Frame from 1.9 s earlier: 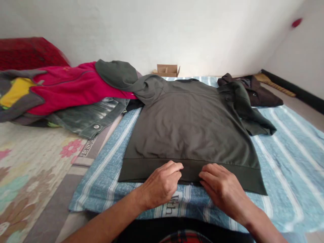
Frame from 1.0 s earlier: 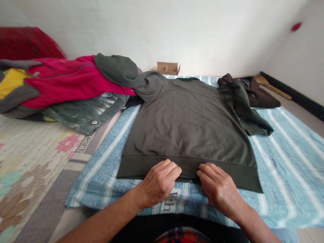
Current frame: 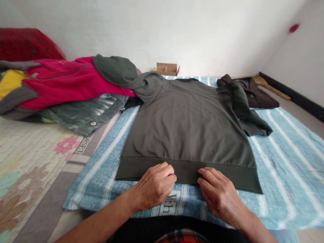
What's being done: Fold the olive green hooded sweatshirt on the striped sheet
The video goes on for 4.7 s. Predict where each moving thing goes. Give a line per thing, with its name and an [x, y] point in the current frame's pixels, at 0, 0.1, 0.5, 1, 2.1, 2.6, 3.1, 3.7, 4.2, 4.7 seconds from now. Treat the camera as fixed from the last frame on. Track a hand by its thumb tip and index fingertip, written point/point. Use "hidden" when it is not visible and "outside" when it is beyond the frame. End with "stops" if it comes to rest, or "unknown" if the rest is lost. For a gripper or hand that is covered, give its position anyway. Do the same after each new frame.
olive green hooded sweatshirt: [188, 125] [188, 125] [189, 126] [189, 127] [188, 126] [181, 121] [178, 114] [180, 117] [179, 117] [178, 115]
left hand: [172, 181]/[170, 189] [171, 181]/[168, 188] [159, 179]/[157, 183] [164, 156]/[166, 151] [208, 121]/[203, 116] [198, 100]/[198, 97] [186, 104]/[182, 100] [182, 102]/[178, 103] stops
right hand: [205, 187]/[197, 185] [204, 186]/[197, 186] [203, 186]/[196, 186] [201, 183]/[196, 186] [200, 178]/[195, 181] unknown

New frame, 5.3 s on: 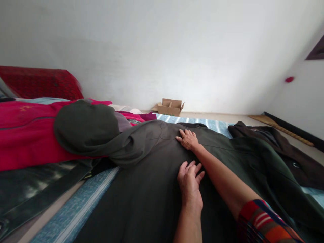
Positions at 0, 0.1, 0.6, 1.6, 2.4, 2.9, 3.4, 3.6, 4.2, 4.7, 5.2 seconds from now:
olive green hooded sweatshirt: [183, 180] [184, 179] [183, 179] [192, 205] [194, 230] [193, 236] [194, 230] [194, 230] [194, 231] [194, 232] [196, 236]
left hand: [194, 165]/[187, 161] [194, 164]/[187, 161] [194, 164]/[187, 159] [205, 165]/[197, 154] outside outside outside outside outside outside outside
right hand: [176, 137]/[179, 131] [174, 137]/[177, 131] [191, 138]/[194, 132] outside/[226, 211] outside/[228, 213] outside/[229, 215] stops

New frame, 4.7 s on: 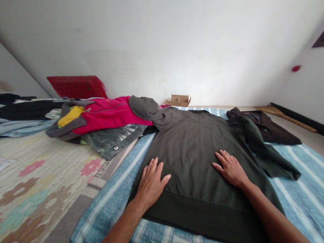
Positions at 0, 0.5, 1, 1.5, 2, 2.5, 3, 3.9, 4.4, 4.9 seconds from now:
olive green hooded sweatshirt: [196, 153] [197, 153] [197, 155] [196, 153] [194, 154] [193, 153] [191, 153] [196, 152] [195, 144] [192, 142]
left hand: [167, 175]/[162, 164] [144, 168]/[139, 164] [140, 173]/[139, 171] [141, 172]/[139, 169] stops
right hand: [213, 164]/[216, 154] [214, 164]/[216, 154] [214, 164]/[217, 154] [214, 163]/[216, 154] [213, 162]/[216, 153] [213, 162]/[215, 152] [213, 160]/[215, 151] [214, 158]/[216, 150] [225, 158]/[217, 151] [239, 140]/[237, 147]

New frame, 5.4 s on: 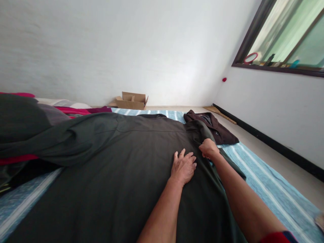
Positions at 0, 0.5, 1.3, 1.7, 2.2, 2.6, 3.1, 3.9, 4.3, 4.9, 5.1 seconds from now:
olive green hooded sweatshirt: [144, 173] [144, 173] [145, 174] [146, 178] [147, 186] [148, 190] [149, 197] stops
left hand: [196, 163]/[197, 159] [196, 163]/[197, 159] [201, 167]/[198, 157] [201, 166]/[197, 156] [222, 191]/[215, 173] [230, 200]/[217, 179] [249, 228]/[226, 193] outside/[238, 212] unknown
right hand: [202, 148]/[202, 153] [203, 149]/[203, 148] [211, 173]/[202, 170] [224, 184]/[213, 176] [228, 180]/[220, 177] [229, 182]/[222, 178] stops

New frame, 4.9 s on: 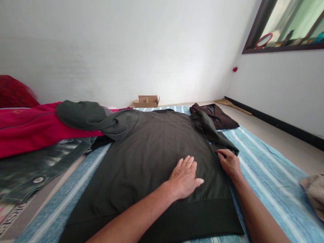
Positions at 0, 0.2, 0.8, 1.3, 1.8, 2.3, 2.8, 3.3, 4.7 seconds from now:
left hand: [204, 180]/[197, 163] [192, 175]/[186, 159] stops

